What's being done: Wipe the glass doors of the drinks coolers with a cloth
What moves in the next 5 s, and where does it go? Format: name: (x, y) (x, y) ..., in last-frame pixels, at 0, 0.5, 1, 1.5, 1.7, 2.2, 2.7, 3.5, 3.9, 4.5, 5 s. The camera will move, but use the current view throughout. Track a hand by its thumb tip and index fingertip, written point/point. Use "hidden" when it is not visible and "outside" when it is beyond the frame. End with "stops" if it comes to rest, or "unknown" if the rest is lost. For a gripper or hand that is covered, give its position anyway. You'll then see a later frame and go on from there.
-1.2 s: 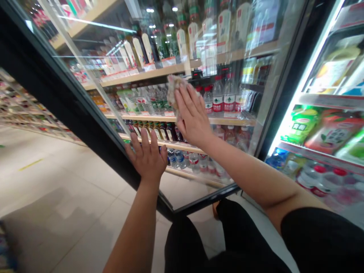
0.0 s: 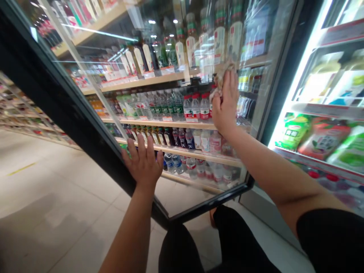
beige patterned cleaning cloth: (222, 84) (244, 85) (259, 71) (224, 68) (192, 97) (152, 109) (149, 89) (184, 100) (193, 115) (233, 74) (260, 84)
right hand: (216, 99)/(224, 76) (239, 96)/(249, 80) (252, 83)/(264, 64) (214, 90)/(222, 63) (193, 114)/(186, 91) (168, 126)/(147, 110) (164, 117)/(144, 99) (192, 119)/(179, 101) (200, 128)/(189, 114) (230, 96)/(232, 72) (254, 96)/(263, 78)

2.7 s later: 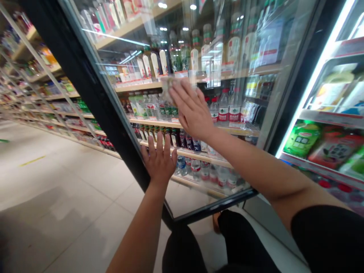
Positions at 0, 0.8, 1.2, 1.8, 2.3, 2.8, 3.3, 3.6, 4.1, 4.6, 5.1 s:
beige patterned cleaning cloth: (172, 90) (201, 102) (208, 116) (249, 80) (273, 90) (231, 97) (190, 93) (173, 75) (176, 107) (205, 103) (236, 86)
left hand: (175, 150)/(167, 136) (174, 150)/(165, 136) (175, 150)/(166, 135) (175, 150)/(166, 136) (175, 150)/(167, 136) (175, 142)/(167, 126) stops
right hand: (182, 116)/(166, 99) (206, 120)/(196, 103) (213, 129)/(205, 115) (244, 100)/(248, 78) (267, 102)/(276, 85) (231, 112)/(234, 92) (198, 107)/(185, 88) (184, 100)/(166, 82) (191, 112)/(171, 101) (215, 113)/(201, 99) (237, 102)/(230, 85)

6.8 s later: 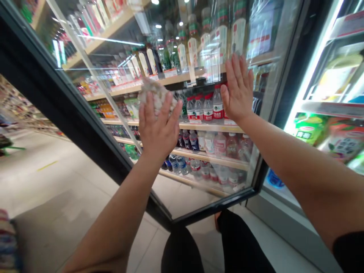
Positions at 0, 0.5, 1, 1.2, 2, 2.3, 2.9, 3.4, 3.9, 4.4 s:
beige patterned cleaning cloth: (155, 99) (160, 93) (169, 91) (112, 74) (107, 102) (104, 86) outside (158, 25) (151, 56) (90, 62)
left hand: (173, 116)/(173, 93) (173, 117)/(178, 97) (180, 119)/(188, 100) (151, 109)/(143, 79) (145, 131)/(132, 103) (144, 114)/(130, 85) (153, 62)/(145, 15) (181, 68)/(185, 36) (159, 88)/(164, 53) (129, 97)/(116, 59)
right hand: (223, 86)/(226, 57) (225, 88)/(226, 59) (226, 88)/(223, 63) (226, 89)/(223, 64) (225, 89)/(225, 64) (227, 88)/(227, 62) (229, 89)/(228, 64) stops

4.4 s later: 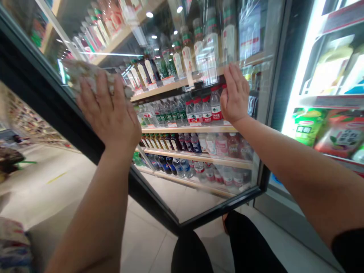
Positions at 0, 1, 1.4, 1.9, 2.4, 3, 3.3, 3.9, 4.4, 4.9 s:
beige patterned cleaning cloth: (95, 80) (156, 75) (202, 70) (213, 53) (186, 55) (96, 69) (138, 95) (161, 79) (183, 84) (169, 62)
left hand: (130, 107)/(116, 75) (169, 104)/(174, 81) (204, 92)/(212, 77) (216, 73)/(226, 54) (191, 87)/(199, 69) (142, 102)/(130, 75) (156, 123)/(160, 104) (183, 105)/(176, 77) (154, 109)/(141, 81) (154, 112)/(139, 83)
right hand: (225, 90)/(222, 67) (225, 92)/(223, 69) (227, 89)/(224, 65) (231, 88)/(231, 63) (231, 89)/(230, 63) (232, 89)/(232, 64) (232, 91)/(233, 65) (222, 92)/(222, 64) (193, 106)/(180, 86) (180, 95)/(168, 68)

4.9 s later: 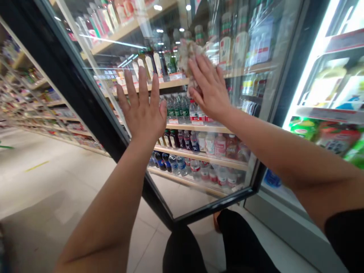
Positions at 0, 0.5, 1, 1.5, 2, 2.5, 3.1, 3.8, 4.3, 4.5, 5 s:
beige patterned cleaning cloth: (191, 58) (221, 37) (261, 40) (286, 60) (253, 50) (226, 55) (191, 46) (194, 76) (222, 64) (240, 48) (261, 68)
right hand: (195, 92)/(188, 64) (209, 65)/(215, 36) (249, 63)/(268, 31) (273, 69)/(289, 52) (244, 70)/(256, 41) (220, 77)/(222, 49) (193, 78)/(189, 52) (195, 95)/(190, 72) (218, 87)/(218, 62) (233, 75)/(239, 49) (252, 85)/(263, 67)

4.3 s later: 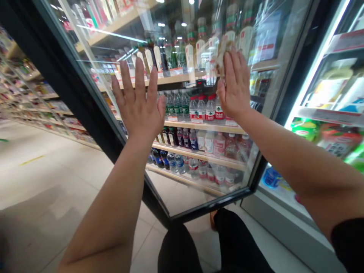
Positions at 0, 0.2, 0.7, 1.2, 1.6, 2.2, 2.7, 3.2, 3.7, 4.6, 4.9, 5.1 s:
beige patterned cleaning cloth: (226, 58) (247, 41) (267, 65) (281, 82) (269, 85) (223, 103) (188, 116) (169, 131) (145, 92) (173, 129) (190, 117) (193, 114)
left hand: (167, 101)/(157, 68) (166, 101)/(157, 67) (166, 102)/(158, 68) (166, 102)/(158, 67) (165, 101)/(157, 68) (157, 127)/(146, 104) (157, 131)/(148, 111) stops
right hand: (221, 83)/(222, 57) (237, 71)/(245, 43) (256, 82)/(268, 64) (273, 94)/(284, 78) (261, 97)/(272, 80) (219, 120)/(220, 100) (191, 128)/(183, 110) (179, 135)/(164, 122) (159, 105)/(143, 89) (185, 137)/(169, 125) (194, 130)/(184, 114) (199, 129)/(189, 114)

